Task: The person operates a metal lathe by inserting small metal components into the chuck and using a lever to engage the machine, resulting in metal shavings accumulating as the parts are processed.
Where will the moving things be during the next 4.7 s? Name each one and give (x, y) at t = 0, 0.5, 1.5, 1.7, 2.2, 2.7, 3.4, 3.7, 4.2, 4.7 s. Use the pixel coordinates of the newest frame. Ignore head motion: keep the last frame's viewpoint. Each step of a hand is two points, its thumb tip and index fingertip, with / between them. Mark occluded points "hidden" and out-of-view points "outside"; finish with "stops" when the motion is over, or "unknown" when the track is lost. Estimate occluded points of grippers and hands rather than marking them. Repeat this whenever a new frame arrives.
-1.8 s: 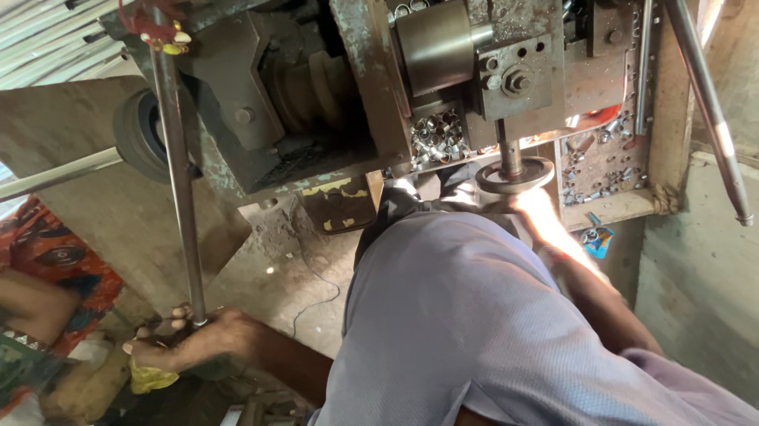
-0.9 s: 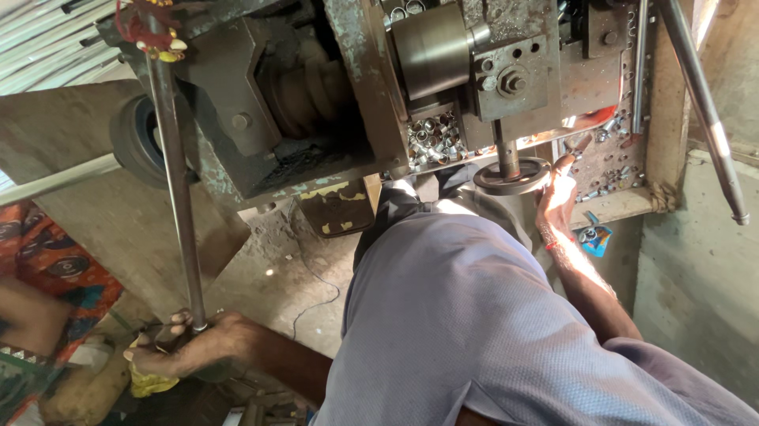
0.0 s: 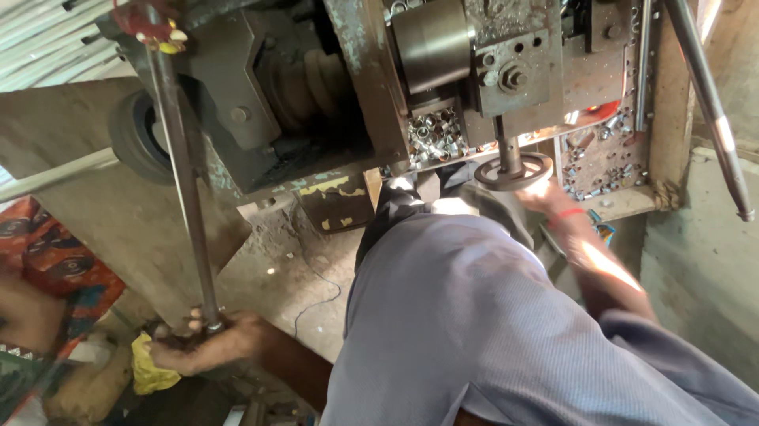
left hand: (163, 342)/(142, 346) (133, 350)/(142, 330) (131, 342)/(137, 332) (133, 342)/(135, 331) (129, 344)/(139, 329) (134, 347)/(140, 331) (149, 336)/(140, 342) (132, 343)/(146, 330) (130, 343)/(138, 327) (134, 344)/(134, 329)
right hand: (489, 179)/(481, 173) (531, 181)/(512, 184) (490, 183)/(486, 175) (535, 164)/(517, 183) (564, 142)/(542, 178) (488, 180)/(486, 177) (490, 183)/(481, 173) (510, 179)/(500, 172) (577, 146)/(544, 179) (528, 162)/(518, 190)

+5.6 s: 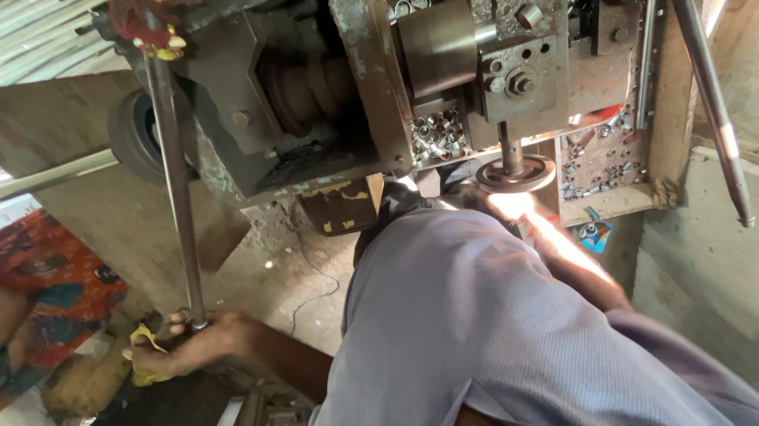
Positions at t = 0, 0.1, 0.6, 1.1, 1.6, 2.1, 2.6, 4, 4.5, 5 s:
right hand: (498, 188)/(494, 180) (503, 190)/(496, 189) (547, 165)/(530, 191) (580, 151)/(549, 180) (523, 178)/(512, 177) (499, 179)/(492, 184) (493, 193)/(497, 196) (492, 203)/(482, 195) (518, 185)/(508, 187) (566, 163)/(539, 189)

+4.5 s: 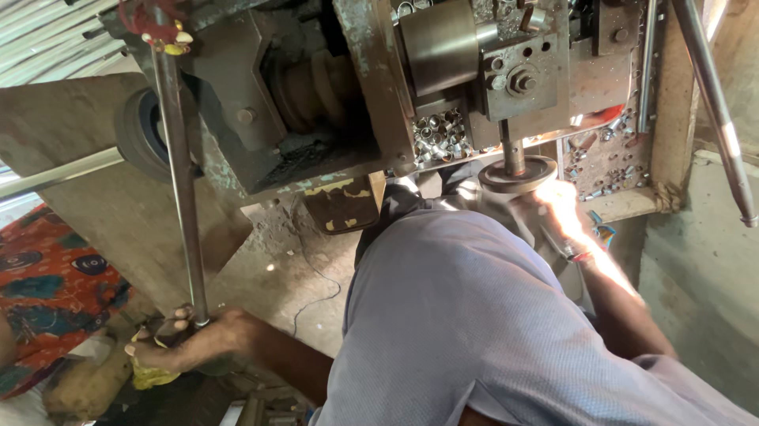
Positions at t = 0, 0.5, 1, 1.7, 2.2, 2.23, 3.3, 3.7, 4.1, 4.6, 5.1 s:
left hand: (131, 351)/(144, 331) (132, 350)/(139, 331) (132, 350)/(143, 332) (136, 354)/(139, 332) (134, 353)/(142, 331) (132, 352)/(140, 331) (135, 352)/(143, 331) (138, 353)/(143, 333) (159, 359)/(152, 339) (132, 352)/(142, 334) (134, 351)/(145, 332)
right hand: (520, 183)/(509, 186) (568, 161)/(540, 188) (582, 149)/(548, 183) (520, 193)/(509, 188) (494, 192)/(484, 189) (495, 195)/(484, 194) (582, 153)/(553, 175) (509, 181)/(501, 176) (492, 189)/(490, 182) (519, 185)/(508, 179) (584, 152)/(553, 185)

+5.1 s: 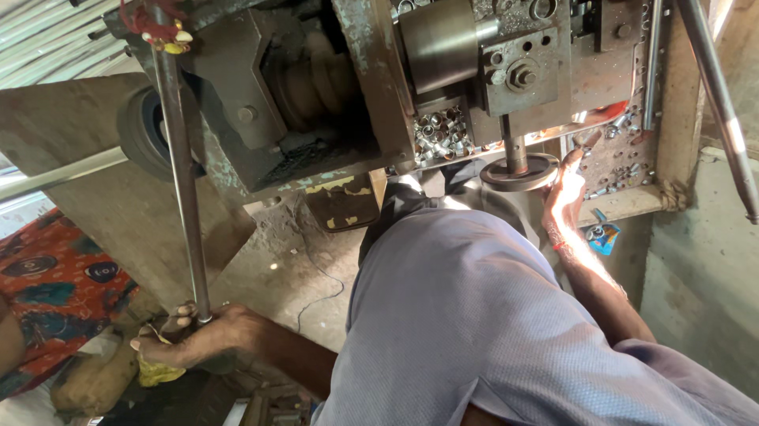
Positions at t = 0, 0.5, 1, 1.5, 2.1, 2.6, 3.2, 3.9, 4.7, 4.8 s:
right hand: (585, 149)/(553, 182) (539, 167)/(526, 188) (501, 202)/(495, 202) (493, 193)/(492, 189) (574, 154)/(547, 183) (588, 149)/(556, 180) (513, 198)/(503, 200) (522, 177)/(512, 175) (586, 147)/(553, 178) (588, 149)/(558, 178)

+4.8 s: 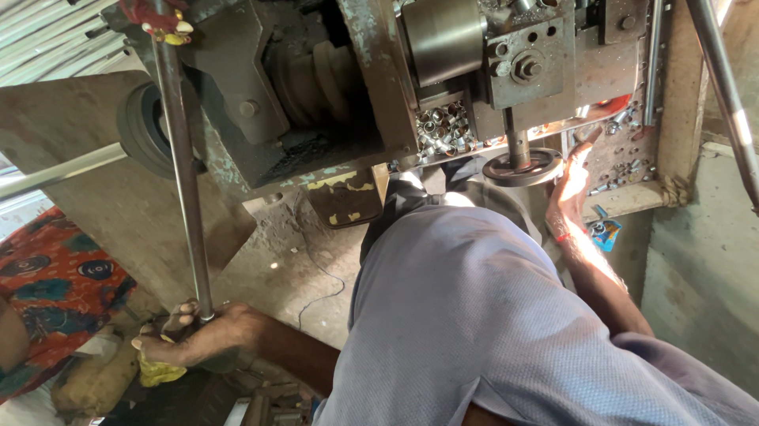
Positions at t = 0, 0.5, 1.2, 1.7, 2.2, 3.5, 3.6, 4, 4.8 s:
right hand: (593, 142)/(562, 173) (531, 170)/(523, 174) (525, 177)/(509, 181) (578, 149)/(549, 183) (588, 143)/(558, 178) (526, 175)/(512, 173) (524, 174)/(517, 167) (586, 147)/(556, 180) (501, 178)/(498, 173)

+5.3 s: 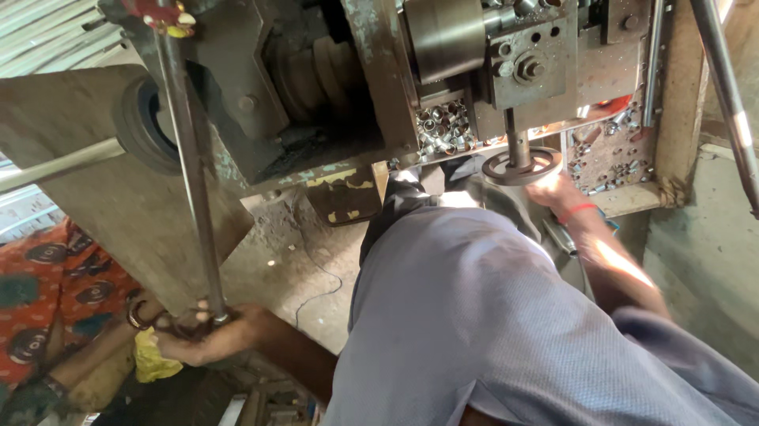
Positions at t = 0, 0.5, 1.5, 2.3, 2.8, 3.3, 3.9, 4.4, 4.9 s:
left hand: (197, 307)/(160, 336) (138, 343)/(131, 320) (143, 346)/(133, 327) (199, 306)/(156, 338) (139, 344)/(137, 326) (139, 344)/(136, 322) (144, 342)/(137, 326) (197, 320)/(141, 340) (207, 316)/(136, 339)
right hand: (511, 180)/(500, 169) (528, 178)/(516, 173) (570, 149)/(549, 178) (511, 170)/(504, 167) (522, 177)/(513, 170) (591, 141)/(560, 175) (510, 169)/(514, 191) (505, 192)/(497, 188) (516, 192)/(502, 184)

